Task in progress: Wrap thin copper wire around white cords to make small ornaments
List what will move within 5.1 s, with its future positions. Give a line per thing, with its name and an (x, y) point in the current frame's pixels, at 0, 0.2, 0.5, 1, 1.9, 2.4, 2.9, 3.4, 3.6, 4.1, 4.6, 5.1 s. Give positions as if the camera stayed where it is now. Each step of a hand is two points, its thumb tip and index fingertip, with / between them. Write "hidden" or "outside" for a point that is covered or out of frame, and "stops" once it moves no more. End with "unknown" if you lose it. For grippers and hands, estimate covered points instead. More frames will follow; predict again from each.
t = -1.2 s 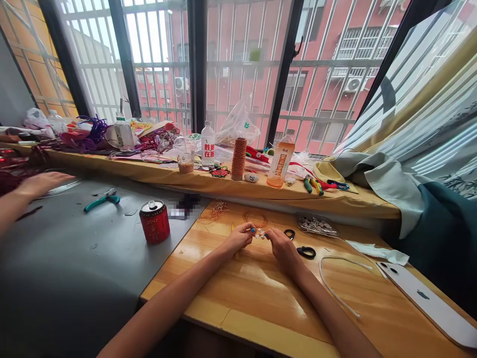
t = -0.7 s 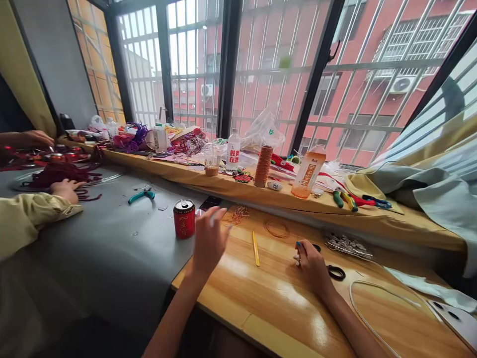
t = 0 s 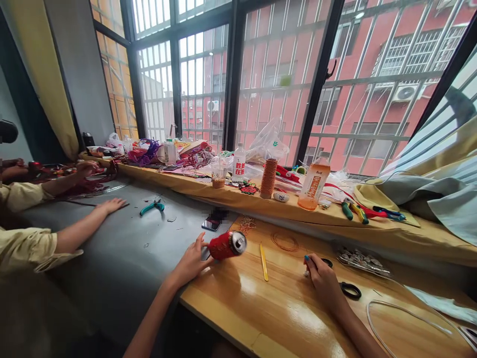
red drink can: (227, 246) (244, 256) (258, 269) (236, 242) (241, 235) (240, 237) (222, 241) stops
small white cord ornament with copper wire: (307, 272) (308, 272) (308, 273) (307, 273) (307, 272) (308, 274) (306, 274) (304, 271) (305, 272) (298, 267) (295, 266) (287, 262)
left hand: (213, 258)/(208, 233) (222, 266)/(216, 230) (245, 276)/(261, 248) (239, 254)/(237, 235) (253, 250)/(230, 228) (250, 251)/(229, 227) (236, 256)/(225, 238) (298, 278)/(301, 284) (295, 276)/(300, 272) (287, 260)/(285, 266) (285, 255)/(286, 261) (282, 250)/(281, 257)
right hand: (307, 258)/(307, 267) (307, 258)/(307, 267) (306, 258)/(306, 267) (306, 257)/(306, 266) (306, 257)/(307, 267) (308, 257)/(307, 267) (308, 255)/(308, 265) (317, 254)/(314, 256) (320, 255)/(318, 256) (310, 255)/(309, 261) (299, 260)/(298, 267) (296, 261)/(299, 273)

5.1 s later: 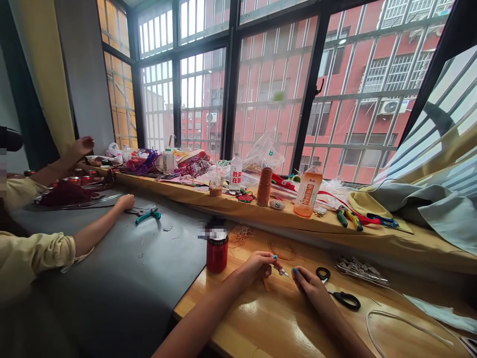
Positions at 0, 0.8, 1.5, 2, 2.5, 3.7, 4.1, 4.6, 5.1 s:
small white cord ornament with copper wire: (283, 271) (280, 274) (277, 277) (278, 270) (275, 255) (273, 250) (272, 245) stops
black-handled scissors: (334, 289) (334, 289) (334, 289) (334, 289) (334, 289) (322, 284) (327, 293) (318, 289) (312, 282)
left hand: (278, 259)/(277, 266) (279, 264)/(277, 269) (278, 263)/(277, 273) (276, 255)/(278, 265) (266, 241)/(277, 243) (279, 254)/(279, 254) (273, 247)/(273, 248) stops
right hand: (292, 270)/(295, 282) (295, 269)/(297, 278) (287, 277)/(297, 291) (293, 271)/(296, 282) (293, 267)/(287, 258) (323, 279)/(314, 270) (332, 296)/(316, 281) (329, 292)/(320, 286) (318, 283)/(324, 293)

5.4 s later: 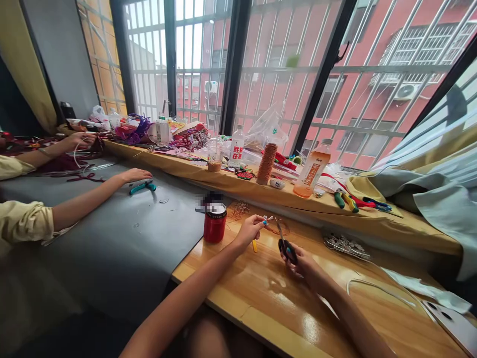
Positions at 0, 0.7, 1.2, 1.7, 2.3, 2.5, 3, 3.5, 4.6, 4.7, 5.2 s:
right hand: (283, 252)/(283, 252) (280, 252)/(282, 261) (284, 249)/(284, 261) (288, 242)/(286, 254) (286, 247)/(283, 260) (285, 249)/(286, 262) (281, 251)/(285, 264) (280, 252)/(284, 265) (283, 248)/(286, 264) stops

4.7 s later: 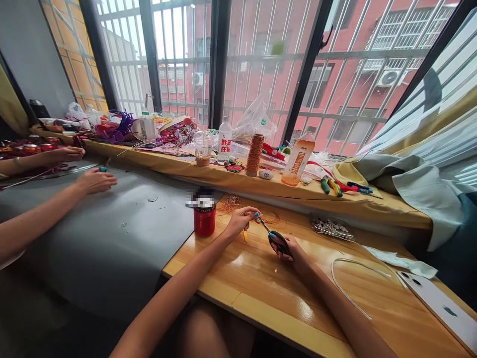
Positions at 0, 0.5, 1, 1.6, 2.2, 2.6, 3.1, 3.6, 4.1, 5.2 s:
small white cord ornament with copper wire: (257, 218) (257, 218) (257, 219) (256, 213) (271, 232) stops
black-handled scissors: (276, 239) (277, 239) (276, 239) (288, 227) (325, 238) stops
left hand: (259, 215)/(261, 213) (260, 214)/(261, 213) (260, 215)/(261, 214) (257, 210)/(255, 211) (271, 230)/(272, 229) (268, 227)/(267, 231) (272, 230)/(269, 232) (270, 235)/(267, 235) (271, 240)/(266, 237) (268, 235)/(264, 232)
right hand: (271, 236)/(275, 250) (272, 236)/(275, 250) (272, 236)/(276, 249) (284, 230)/(289, 235) (271, 234)/(267, 225) (278, 229)/(274, 227) (275, 232)/(275, 239) (276, 234)/(271, 235) stops

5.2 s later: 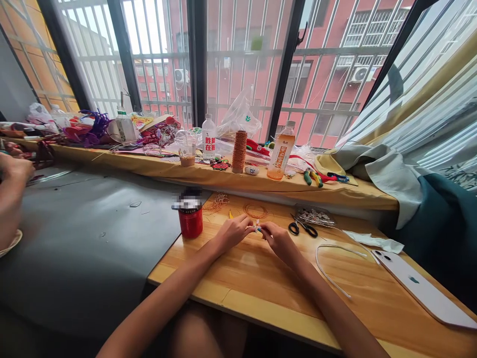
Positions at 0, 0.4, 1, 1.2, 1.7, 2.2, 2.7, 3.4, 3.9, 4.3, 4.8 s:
small white cord ornament with copper wire: (258, 228) (256, 231) (255, 229) (256, 230) (257, 235) (255, 234) (255, 235) (255, 234) (253, 237) stops
slim yellow craft tool: (230, 216) (230, 216) (230, 216) (230, 216) (230, 216) (230, 216) (235, 230) (278, 219) (287, 223) (277, 228) (277, 229)
left hand: (255, 229)/(251, 227) (254, 228)/(250, 230) (255, 231)/(250, 228) (255, 231)/(250, 231) (254, 234)/(251, 234) (253, 235)/(250, 232) (237, 223)/(232, 219) (254, 232)/(261, 232) (252, 235)/(258, 235) stops
right hand: (262, 230)/(258, 231) (259, 232)/(254, 230) (260, 231)/(255, 230) (260, 232)/(259, 236) (257, 239)/(257, 240) (261, 235)/(258, 230) (283, 220)/(280, 216) (273, 218)/(272, 219) (269, 221)/(271, 224) (263, 228)/(269, 232) (263, 228)/(269, 234)

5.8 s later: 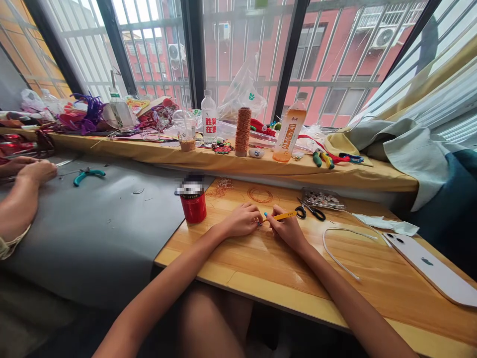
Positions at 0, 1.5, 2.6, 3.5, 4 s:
small white cord ornament with copper wire: (261, 224) (261, 221) (259, 220) (261, 211) (259, 213)

